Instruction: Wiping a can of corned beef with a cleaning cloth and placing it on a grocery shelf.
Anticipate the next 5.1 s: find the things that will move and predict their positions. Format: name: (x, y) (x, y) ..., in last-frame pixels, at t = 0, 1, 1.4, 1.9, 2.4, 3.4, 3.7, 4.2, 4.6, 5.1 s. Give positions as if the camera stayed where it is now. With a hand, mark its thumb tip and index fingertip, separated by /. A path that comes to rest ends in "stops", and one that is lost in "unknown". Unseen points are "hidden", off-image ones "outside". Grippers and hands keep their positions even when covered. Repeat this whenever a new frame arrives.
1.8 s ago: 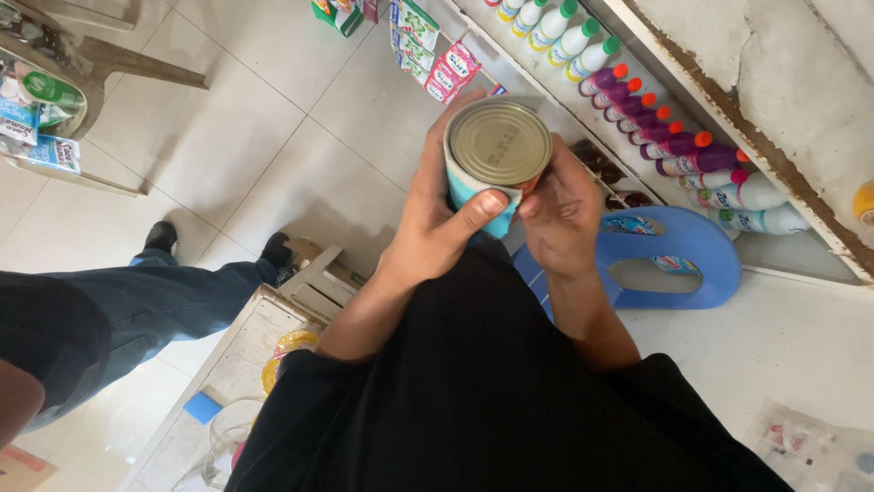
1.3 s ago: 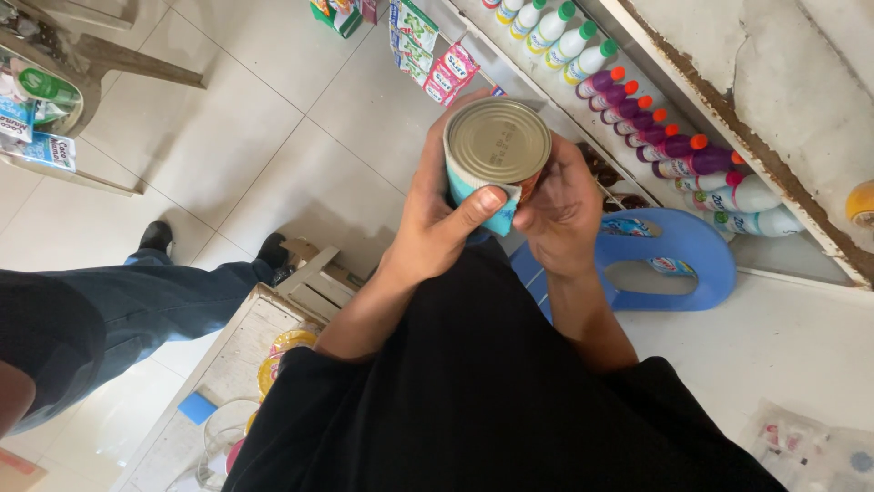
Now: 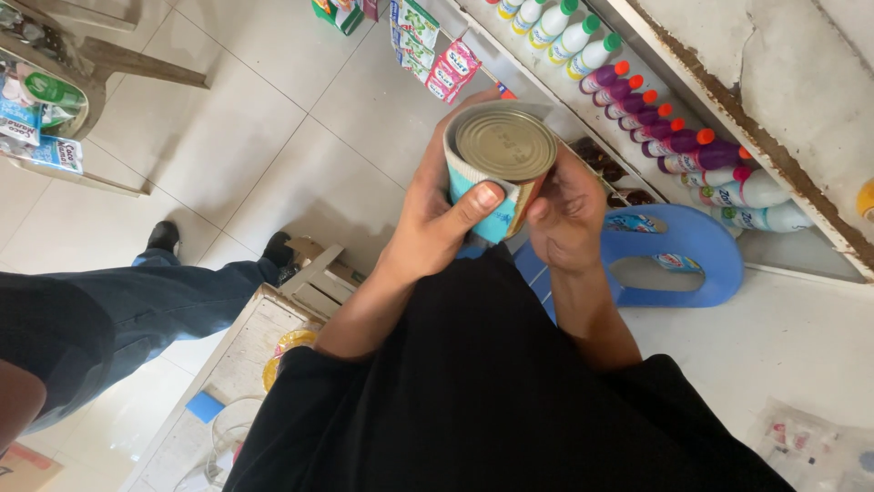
red corned beef can: (504, 161) (492, 159) (504, 167) (492, 162) (487, 163) (552, 164) (563, 157) (597, 155) (610, 160) (584, 163)
blue and gray cleaning cloth: (471, 191) (464, 193) (471, 202) (465, 197) (465, 197) (483, 188) (486, 180) (518, 199) (527, 198) (502, 186)
left hand: (500, 191)/(489, 103) (498, 193)/(473, 99) (507, 209)/(490, 108) (498, 200)/(481, 102) (500, 201)/(467, 102) (501, 189)/(522, 121) (504, 204)/(494, 100) (536, 231)/(535, 136) (540, 226)/(547, 135) (516, 211)/(521, 119)
right hand: (532, 209)/(524, 137) (509, 226)/(520, 132) (533, 214)/(526, 139) (520, 217)/(514, 147) (504, 228)/(505, 139) (551, 227)/(558, 167) (551, 207)/(577, 161) (568, 198)/(593, 151) (574, 204)/(615, 149) (550, 207)/(602, 142)

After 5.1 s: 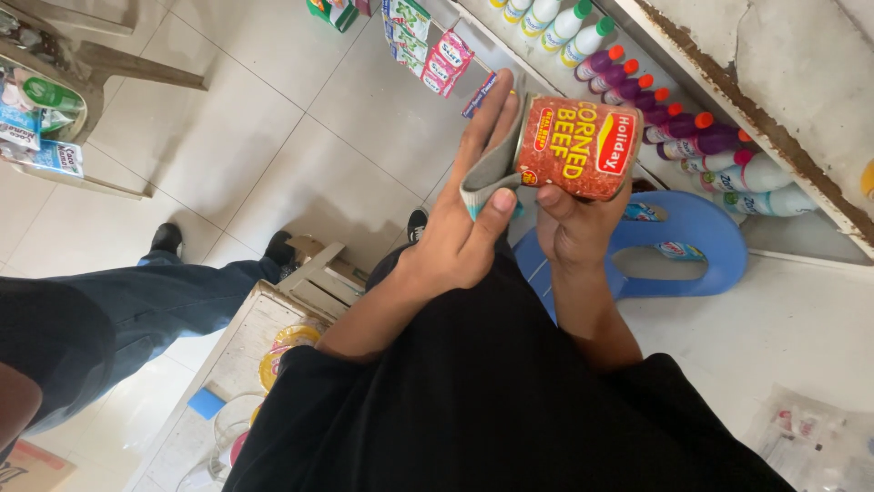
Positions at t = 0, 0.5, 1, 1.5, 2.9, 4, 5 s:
red corned beef can: (579, 148) (598, 136) (594, 147) (615, 150) (595, 158) (592, 165) (592, 165)
blue and gray cleaning cloth: (494, 169) (502, 175) (503, 179) (516, 184) (501, 182) stops
left hand: (510, 194)/(513, 100) (516, 197)/(534, 116) (512, 205)/(531, 121) (522, 218)/(546, 132) (518, 213)/(528, 114) (518, 217)/(526, 117) (523, 210)/(530, 116)
right hand: (544, 192)/(597, 125) (562, 176)/(605, 128) (557, 191)/(607, 130) (571, 197)/(631, 128) (558, 213)/(604, 134) (556, 219)/(609, 138) (553, 216)/(615, 145)

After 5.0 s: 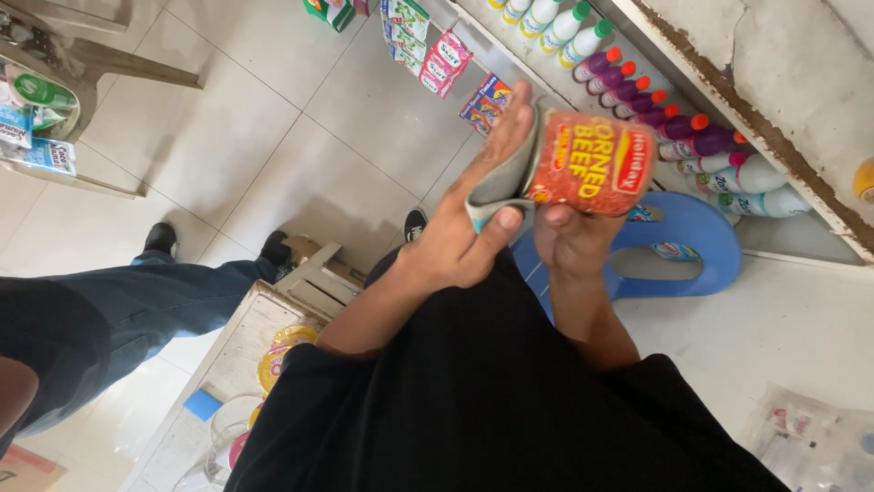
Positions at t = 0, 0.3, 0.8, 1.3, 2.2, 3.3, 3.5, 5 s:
red corned beef can: (591, 163) (599, 152) (579, 156) (578, 156) (584, 166) (598, 160) (604, 148) (591, 162)
blue and gray cleaning cloth: (504, 182) (506, 184) (491, 178) (498, 175) (509, 189) (518, 181) (519, 175) (519, 198)
left hand: (523, 209)/(530, 114) (515, 213)/(533, 132) (495, 203)/(522, 122) (513, 201)/(525, 117) (526, 222)/(530, 125) (536, 210)/(544, 115) (527, 201)/(532, 114) (523, 230)/(541, 143)
right hand: (552, 214)/(614, 143) (562, 199)/(612, 135) (542, 202)/(591, 137) (541, 201)/(587, 138) (549, 212)/(592, 149) (562, 208)/(612, 143) (564, 193)/(610, 138) (555, 206)/(596, 143)

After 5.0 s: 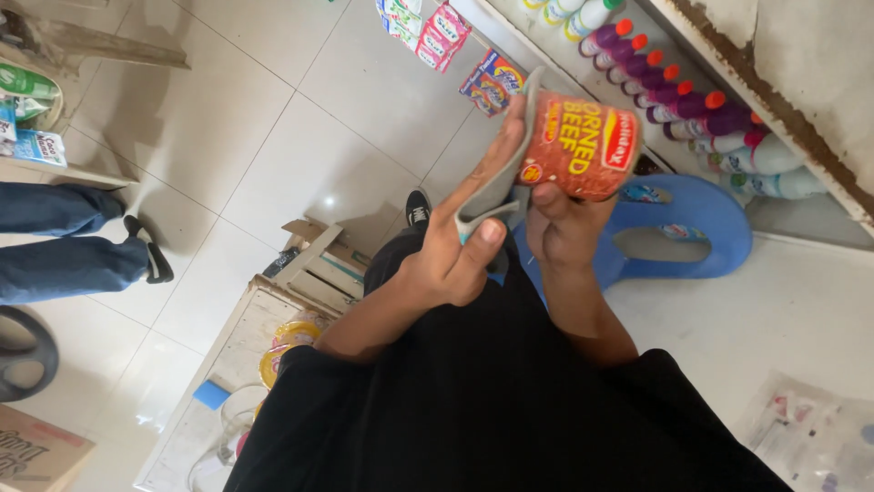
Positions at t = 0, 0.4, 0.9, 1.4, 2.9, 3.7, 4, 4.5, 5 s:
red corned beef can: (578, 146) (594, 139) (601, 128) (591, 143) (580, 143) (569, 156) (570, 158) (570, 160) (566, 169)
blue and gray cleaning cloth: (497, 189) (497, 188) (499, 191) (497, 182) (484, 191) (480, 181) (480, 197) (481, 191) (481, 186)
left hand: (503, 223)/(518, 129) (505, 219)/(521, 137) (502, 221)/(521, 148) (504, 207)/(519, 129) (492, 218)/(510, 140) (489, 206)/(506, 126) (487, 227)/(508, 139) (488, 214)/(514, 133) (490, 208)/(510, 130)
right hand: (542, 194)/(583, 126) (559, 188)/(605, 126) (568, 172)/(618, 112) (556, 189)/(607, 124) (545, 188)/(603, 122) (536, 205)/(594, 134) (535, 205)/(588, 136) (536, 203)/(587, 138) (530, 216)/(594, 145)

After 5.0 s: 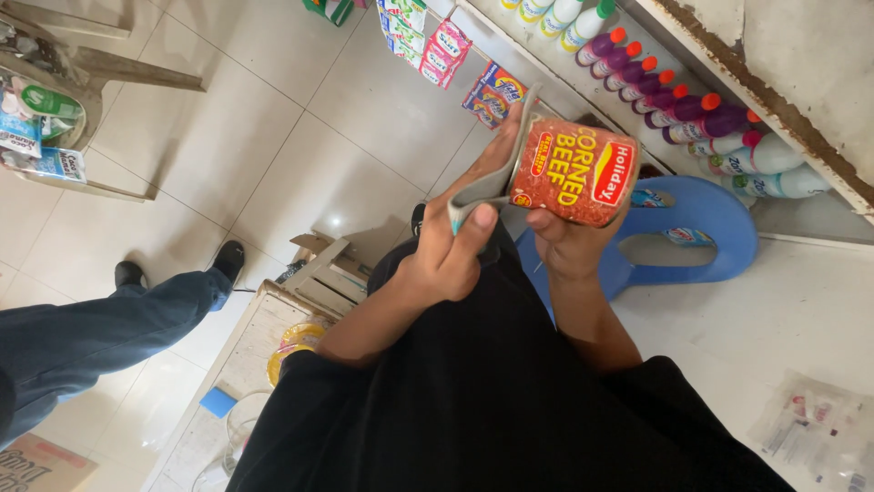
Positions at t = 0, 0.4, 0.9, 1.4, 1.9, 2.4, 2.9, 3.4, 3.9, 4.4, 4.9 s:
red corned beef can: (572, 171) (564, 171) (573, 168) (583, 162) (575, 155) (579, 151) (581, 154) (581, 152) (576, 159) (572, 161) (565, 167)
left hand: (495, 208)/(515, 131) (480, 212)/(511, 144) (496, 208)/(519, 143) (503, 206)/(527, 147) (496, 204)/(519, 138) (486, 209)/(517, 146) (494, 215)/(521, 150) (497, 215)/(523, 147) (492, 214)/(522, 145) (486, 214)/(515, 142) (487, 206)/(516, 134)
right hand: (535, 218)/(600, 147) (521, 213)/(589, 149) (531, 206)/(597, 147) (542, 198)/(614, 137) (537, 193)/(608, 128) (542, 189)/(606, 129) (546, 197)/(601, 141) (546, 194)/(601, 137) (539, 203)/(601, 142) (528, 200)/(599, 130) (523, 210)/(585, 153)

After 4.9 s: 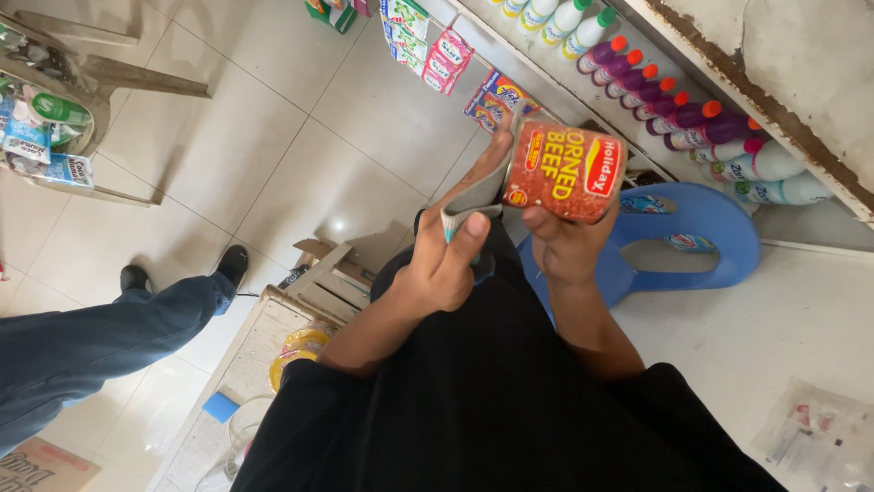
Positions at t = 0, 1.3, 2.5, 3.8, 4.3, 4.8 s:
red corned beef can: (564, 172) (580, 172) (572, 164) (586, 156) (573, 168) (553, 174)
left hand: (484, 212)/(513, 141) (501, 213)/(523, 149) (476, 221)/(509, 157) (489, 224)/(527, 164) (476, 224)/(513, 162) (464, 215)/(499, 145)
right hand: (522, 215)/(583, 157) (542, 208)/(612, 148) (534, 201)/(602, 142) (552, 195)/(614, 137) (535, 210)/(597, 143) (515, 211)/(586, 141)

